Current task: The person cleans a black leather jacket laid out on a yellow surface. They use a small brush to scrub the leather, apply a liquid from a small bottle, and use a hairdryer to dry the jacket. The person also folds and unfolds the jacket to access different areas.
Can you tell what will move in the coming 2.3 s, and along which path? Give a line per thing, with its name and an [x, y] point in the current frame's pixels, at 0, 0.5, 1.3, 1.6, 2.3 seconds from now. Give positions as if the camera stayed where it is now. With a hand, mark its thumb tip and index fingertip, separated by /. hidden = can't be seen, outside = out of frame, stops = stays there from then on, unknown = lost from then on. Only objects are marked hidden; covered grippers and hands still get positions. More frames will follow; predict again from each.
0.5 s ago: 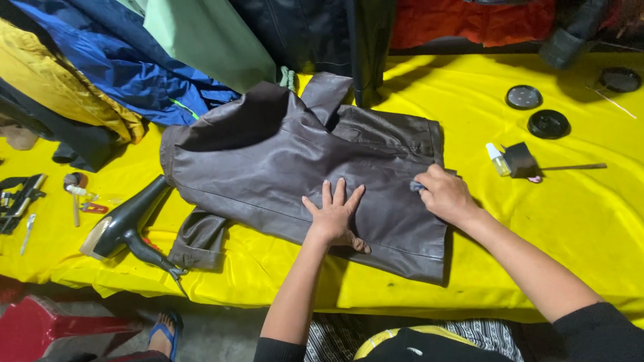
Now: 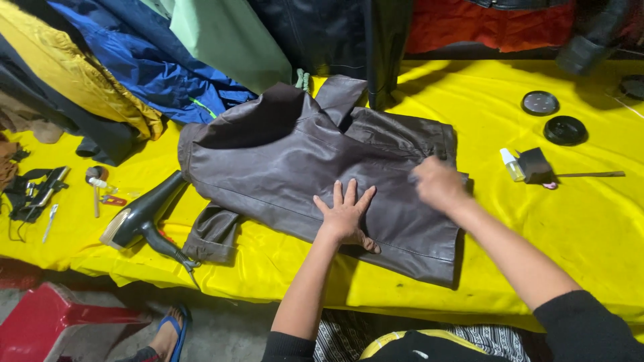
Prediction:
small blue-grey polishing cloth: [415, 180] [454, 203] [439, 159] [560, 114] [561, 125]
left hand: [372, 252]/[372, 190] [376, 253]/[372, 188] [383, 239]/[362, 185] [380, 233]/[360, 189] [381, 232]/[358, 190]
right hand: [420, 187]/[414, 179] [462, 210]/[451, 202] [445, 165]/[440, 156] [551, 121]/[565, 104] [516, 162]/[541, 145]

